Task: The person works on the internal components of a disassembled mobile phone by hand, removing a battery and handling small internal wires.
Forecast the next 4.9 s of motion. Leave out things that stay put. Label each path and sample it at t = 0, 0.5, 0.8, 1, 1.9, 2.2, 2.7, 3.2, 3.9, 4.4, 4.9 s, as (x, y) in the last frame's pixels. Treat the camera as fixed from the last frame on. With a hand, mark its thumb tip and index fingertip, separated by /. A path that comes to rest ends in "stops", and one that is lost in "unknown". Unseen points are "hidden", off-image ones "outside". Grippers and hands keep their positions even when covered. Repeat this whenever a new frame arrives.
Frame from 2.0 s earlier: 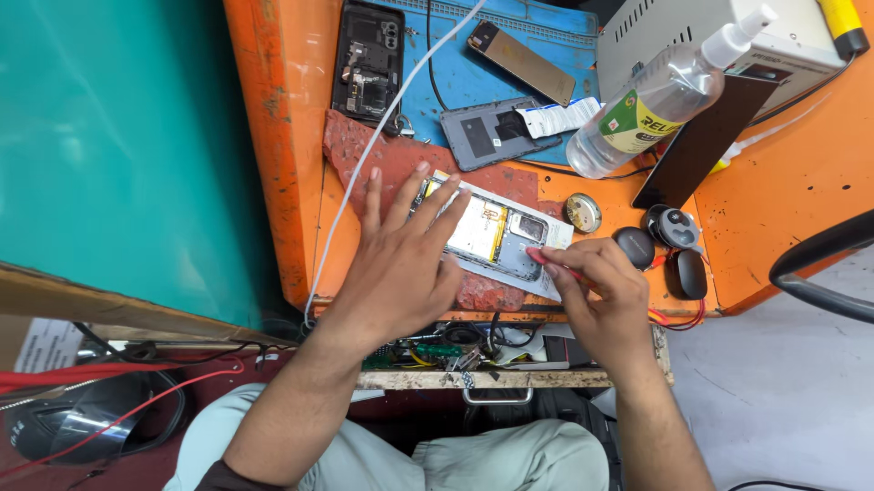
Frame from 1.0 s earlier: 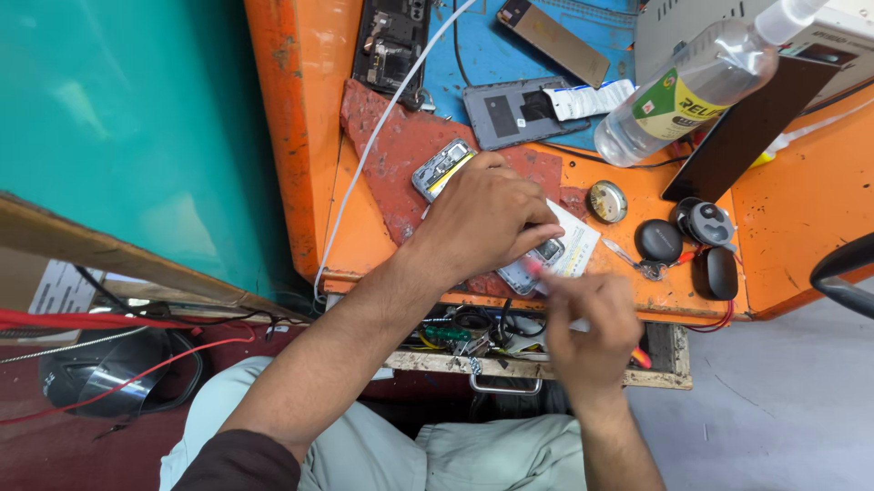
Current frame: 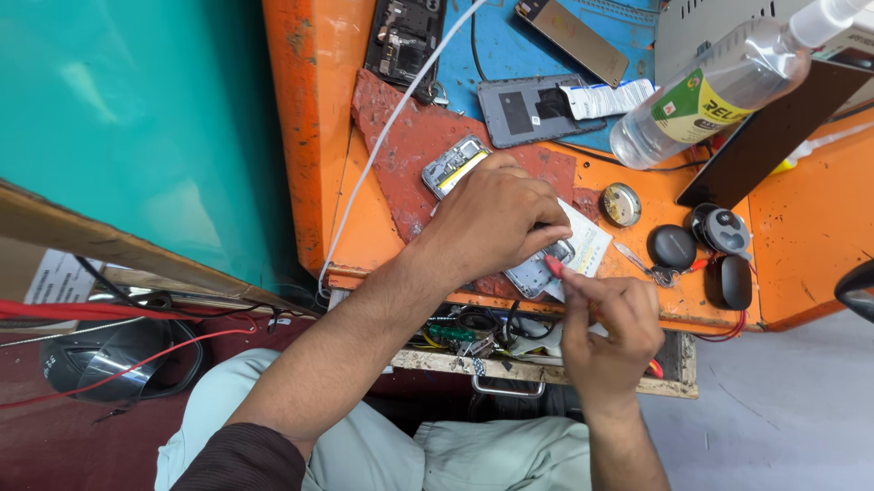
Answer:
red and yellow cleaning brush: (595, 311) (595, 308) (595, 310) (595, 304) (583, 322) (588, 320) (584, 329) (596, 289) (598, 292) (593, 285) (604, 278)
right hand: (567, 285)/(564, 278) (566, 292)/(557, 284) (559, 288)/(559, 277) (564, 289)/(554, 278) (554, 295)/(551, 286) (553, 297)/(552, 287) (545, 312)/(541, 305) (558, 307)/(550, 295) (555, 310)/(546, 301) (559, 305)/(544, 297) (566, 303)/(555, 296)

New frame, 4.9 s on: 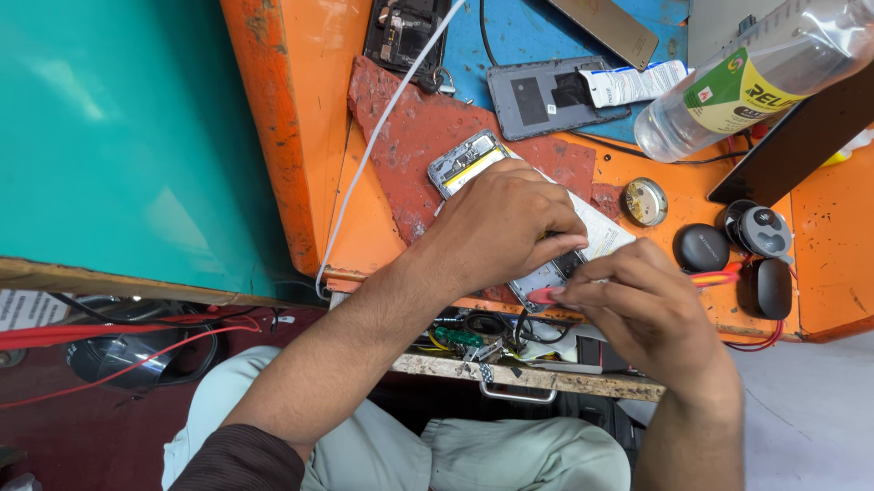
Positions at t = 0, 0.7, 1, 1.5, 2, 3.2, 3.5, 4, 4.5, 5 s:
red and yellow cleaning brush: (621, 286) (620, 293) (620, 292) (652, 341) (578, 326) (581, 329) (583, 330) (636, 332) (611, 269) (618, 310)
white printed paper sheet: (594, 232) (594, 232) (594, 232) (594, 232) (594, 232) (594, 232) (594, 232) (594, 232) (549, 198) (555, 214)
left hand: (582, 247)/(567, 234) (583, 247)/(568, 231) (584, 249)/(569, 235) (588, 245)/(573, 231) (528, 317)/(532, 310) (527, 312)/(521, 303) (514, 314)/(509, 291) (540, 330)/(500, 158) (535, 321)/(494, 160) (531, 327)/(493, 158)
right hand: (579, 312)/(565, 305) (574, 325)/(561, 310) (573, 331)/(549, 312) (622, 333)/(653, 309) (567, 307)/(578, 285) (567, 309)/(578, 287) (566, 310)/(580, 287) (615, 291)/(626, 268) (584, 231)/(580, 217) (582, 269)/(589, 251)

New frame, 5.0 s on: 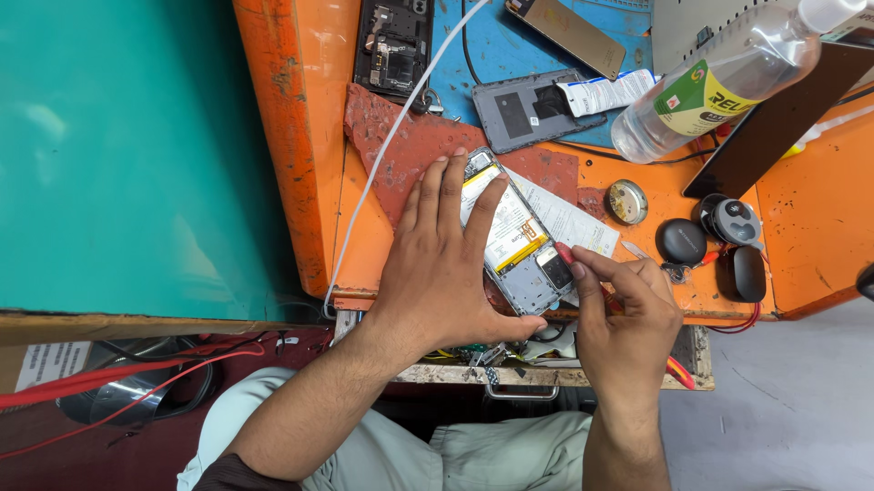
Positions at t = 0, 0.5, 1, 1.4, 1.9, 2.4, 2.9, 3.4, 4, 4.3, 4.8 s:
red and yellow cleaning brush: (612, 301) (603, 296) (620, 332) (598, 302) (597, 294) (613, 311) (619, 336) (621, 342) (600, 308) (615, 341) (607, 342)
left hand: (535, 323)/(491, 171) (530, 326)/(491, 169) (525, 329)/(492, 175) (523, 328)/(495, 176) (524, 329)/(495, 175) (523, 330)/(497, 177) (521, 332)/(499, 177) stops
right hand: (576, 266)/(582, 250) (570, 259)/(572, 245) (584, 287)/(588, 271) (565, 268)/(568, 251) (565, 265)/(566, 250) (575, 282)/(572, 263) (584, 300)/(581, 279) (587, 311)/(581, 285) (568, 282)/(566, 260) (584, 312)/(577, 286) (582, 311)/(571, 278)

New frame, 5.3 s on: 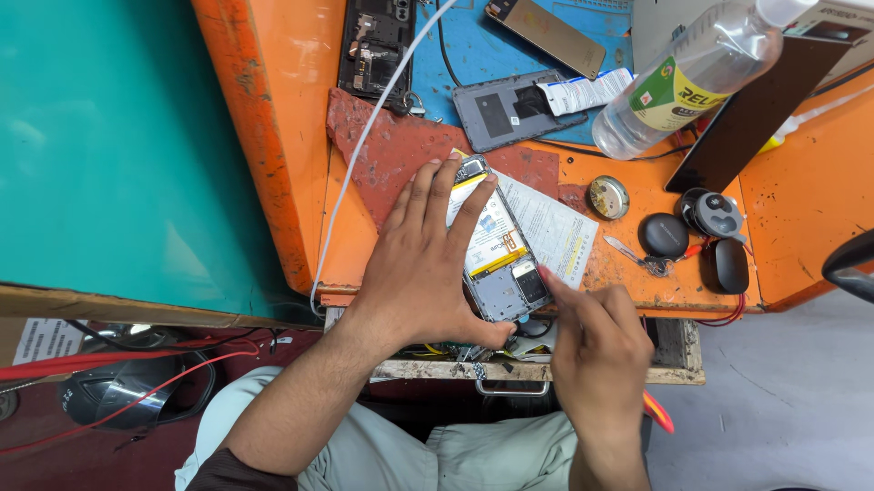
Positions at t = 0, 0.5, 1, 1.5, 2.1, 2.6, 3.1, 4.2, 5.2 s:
red and yellow cleaning brush: (590, 330) (593, 330) (581, 315) (578, 308) (581, 305) (572, 297) (572, 297) (568, 292) (560, 276)
right hand: (564, 304)/(549, 271) (566, 307)/(549, 271) (560, 295)/(547, 266) (558, 288)/(544, 261) (558, 275)/(545, 252) (547, 266)/(539, 244) (546, 265)/(542, 245) (539, 262)/(537, 242) (534, 248)/(527, 230)

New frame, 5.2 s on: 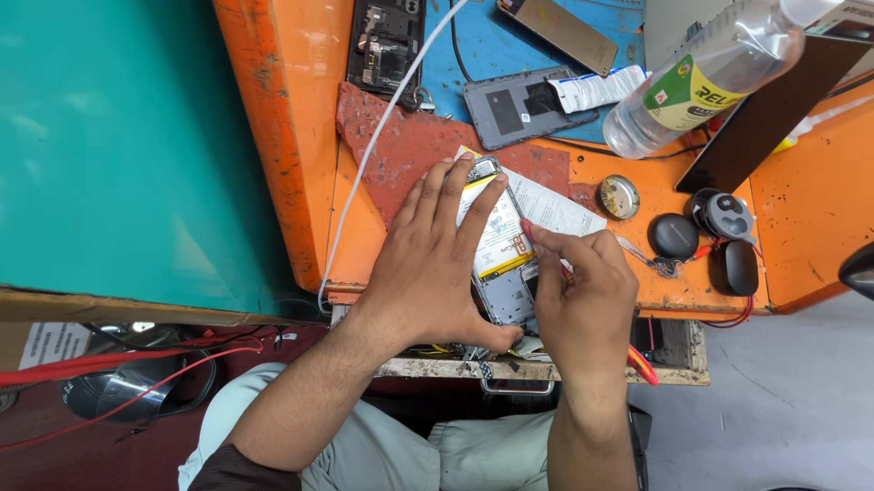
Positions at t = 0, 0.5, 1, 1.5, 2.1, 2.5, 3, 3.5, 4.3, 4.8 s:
red and yellow cleaning brush: (569, 274) (573, 279) (593, 322) (587, 320) (745, 220) outside outside (694, 226) (581, 310) (583, 311)
right hand: (543, 246)/(538, 228) (545, 251)/(538, 231) (563, 296)/(552, 267) (559, 294)/(549, 264) (717, 145)/(738, 140) (852, 3)/outside (851, 3)/(846, 12) (650, 175)/(665, 178) (557, 275)/(563, 260) (558, 278)/(562, 260)

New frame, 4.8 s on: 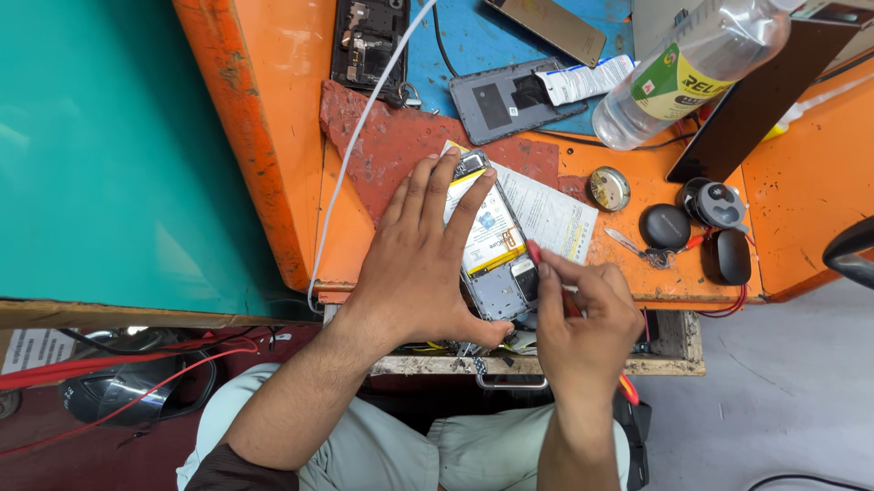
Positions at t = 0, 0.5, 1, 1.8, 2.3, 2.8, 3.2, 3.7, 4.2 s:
red and yellow cleaning brush: (574, 306) (589, 334) (593, 345) (573, 320) (569, 311) (568, 313) (573, 319) (605, 351) (608, 210)
left hand: (501, 329)/(481, 171) (499, 332)/(483, 174) (500, 333)/(486, 174) (497, 337)/(483, 176) (496, 336)/(484, 173) (496, 336)/(486, 177) (497, 336)/(486, 177) (499, 336)/(487, 182) (504, 326)/(496, 181)
right hand: (548, 273)/(552, 254) (557, 295)/(558, 276) (560, 307)/(562, 286) (545, 286)/(544, 267) (543, 285)/(543, 263) (545, 292)/(541, 263) (547, 290)/(544, 265) (575, 319)/(602, 286) (589, 199)/(590, 179)

